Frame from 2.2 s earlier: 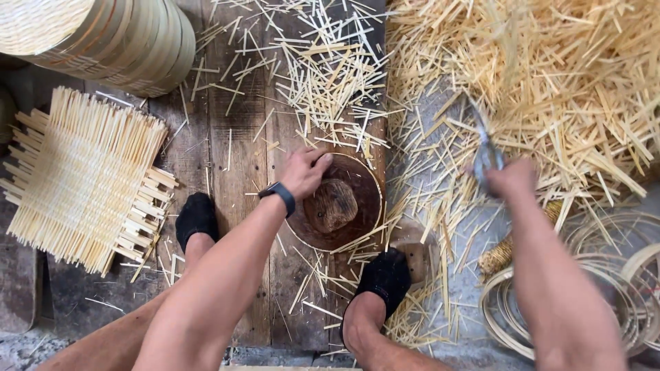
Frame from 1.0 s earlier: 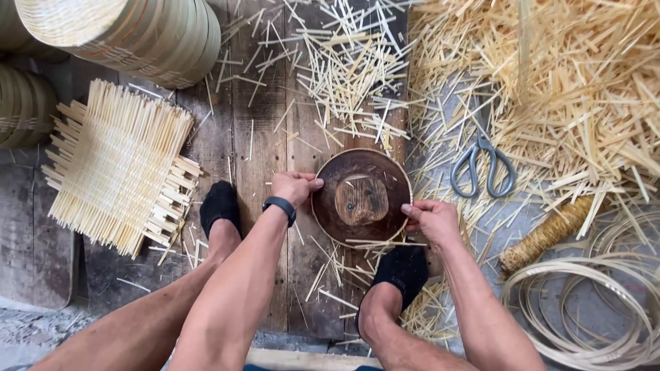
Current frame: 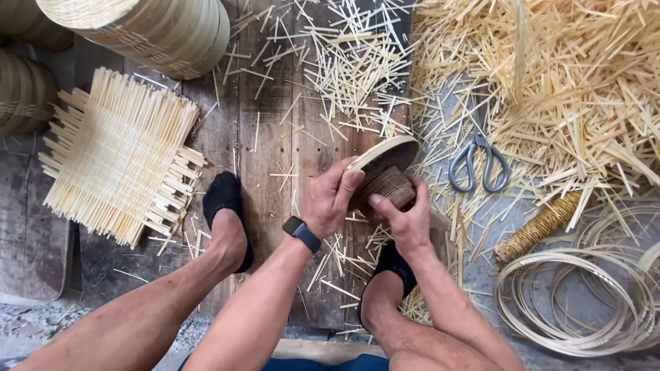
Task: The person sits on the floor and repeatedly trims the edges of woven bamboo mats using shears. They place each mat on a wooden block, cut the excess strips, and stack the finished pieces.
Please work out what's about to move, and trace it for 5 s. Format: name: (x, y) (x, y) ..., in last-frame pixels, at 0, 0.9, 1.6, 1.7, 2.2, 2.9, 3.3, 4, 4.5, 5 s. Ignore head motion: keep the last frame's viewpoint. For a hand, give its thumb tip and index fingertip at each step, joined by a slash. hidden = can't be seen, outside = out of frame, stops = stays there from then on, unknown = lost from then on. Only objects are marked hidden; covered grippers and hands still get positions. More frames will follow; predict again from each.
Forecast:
round wooden block with knob: (386, 177) (425, 206) (417, 201) (415, 201) (397, 199) (335, 174) (335, 174) (335, 174) (335, 174) hidden
round woven bamboo tray: (379, 157) (295, 76) outside outside outside outside outside outside outside hidden
square woven bamboo mat: (121, 155) (121, 155) (121, 155) (121, 155) (121, 155) (121, 155) (118, 153) (134, 163) (135, 153) (325, 167)
left hand: (356, 171)/(358, 157) (280, 136)/(294, 118) (104, 20)/(124, 20) (107, 21)/(124, 19) (124, 34)/(121, 4) (192, 165)/(197, 140) (174, 149)/(178, 139) (169, 175)/(172, 168) (186, 188)/(191, 182) (308, 212)/(326, 206)
right hand: (378, 201)/(404, 175) (452, 214)/(447, 188) (443, 206)/(446, 182) (440, 206)/(445, 180) (425, 204)/(419, 173) (423, 179)/(417, 183) (430, 189)/(421, 191) (426, 192)/(417, 194) (428, 198)/(419, 199) (447, 198)/(419, 174)

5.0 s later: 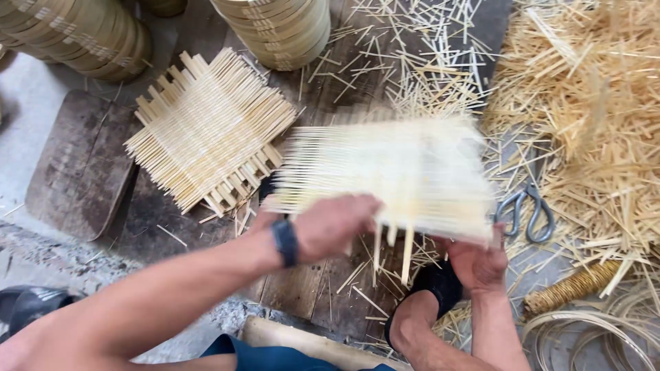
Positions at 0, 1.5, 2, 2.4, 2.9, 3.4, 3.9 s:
square woven bamboo mat: (384, 177) (420, 193) stops
thin bamboo hoop: hidden hidden outside outside outside outside (515, 240)
left hand: (357, 213)/(373, 213) (384, 248)/(422, 214) (383, 241)/(423, 205) (380, 247)/(422, 210) (383, 246)/(421, 210) (478, 249)/(488, 199) (463, 185)/(475, 184)
right hand: (490, 234)/(463, 207) outside outside outside outside outside outside

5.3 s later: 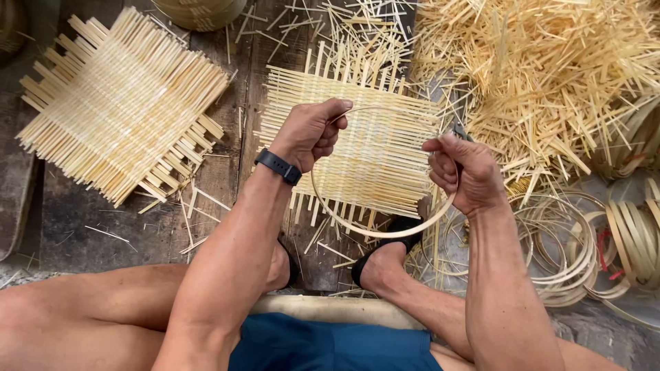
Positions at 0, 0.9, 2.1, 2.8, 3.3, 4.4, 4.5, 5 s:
metal shears: (459, 132) (459, 132) (459, 132) (459, 132) (459, 132) (459, 132) (459, 132) (432, 158)
round wooden block with knob: hidden hidden hidden hidden hidden (375, 151) (360, 163) (334, 159)
square woven bamboo mat: (353, 142) (353, 142) (353, 142) (354, 141) (338, 157) (377, 145) (363, 150) (328, 145)
thin bamboo hoop: (384, 171) (334, 148) (344, 164) (353, 156) (340, 163) (375, 155) (360, 164) (334, 160)
left hand: (344, 104)/(340, 123) (284, 141)/(280, 134) (292, 148)/(288, 148) (349, 106)/(352, 107) (340, 110)/(334, 122) (374, 181)/(380, 177) (361, 199)/(376, 197) (354, 200)/(351, 135)
right hand: (450, 137)/(430, 147) (384, 150)/(388, 144) (389, 157)/(394, 153) (331, 168)/(335, 140) (356, 111)/(351, 123) (491, 194)/(495, 192) (471, 186)/(481, 181) (435, 178)/(448, 172)

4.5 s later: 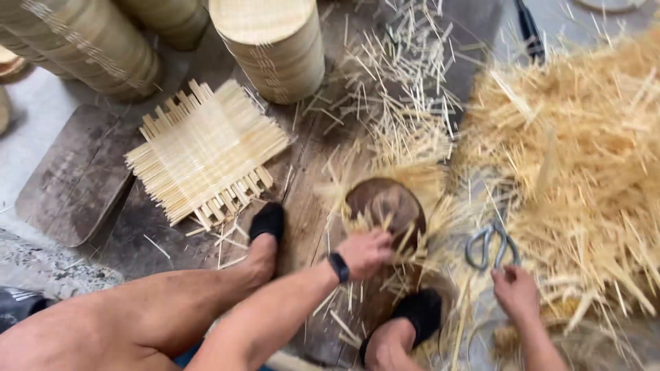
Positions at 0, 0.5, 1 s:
metal shears: (492, 243) (461, 229) (442, 276)
round wooden block with knob: (385, 213) (362, 203) (372, 199)
square woven bamboo mat: (390, 201) (357, 187) (378, 186)
thin bamboo hoop: (385, 214) (361, 205) (372, 201)
left hand: (378, 248)/(393, 249) (371, 246)/(382, 185) (388, 234)/(391, 187)
right hand: (495, 267)/(507, 264) (459, 249)/(474, 247) (427, 280)/(451, 277)

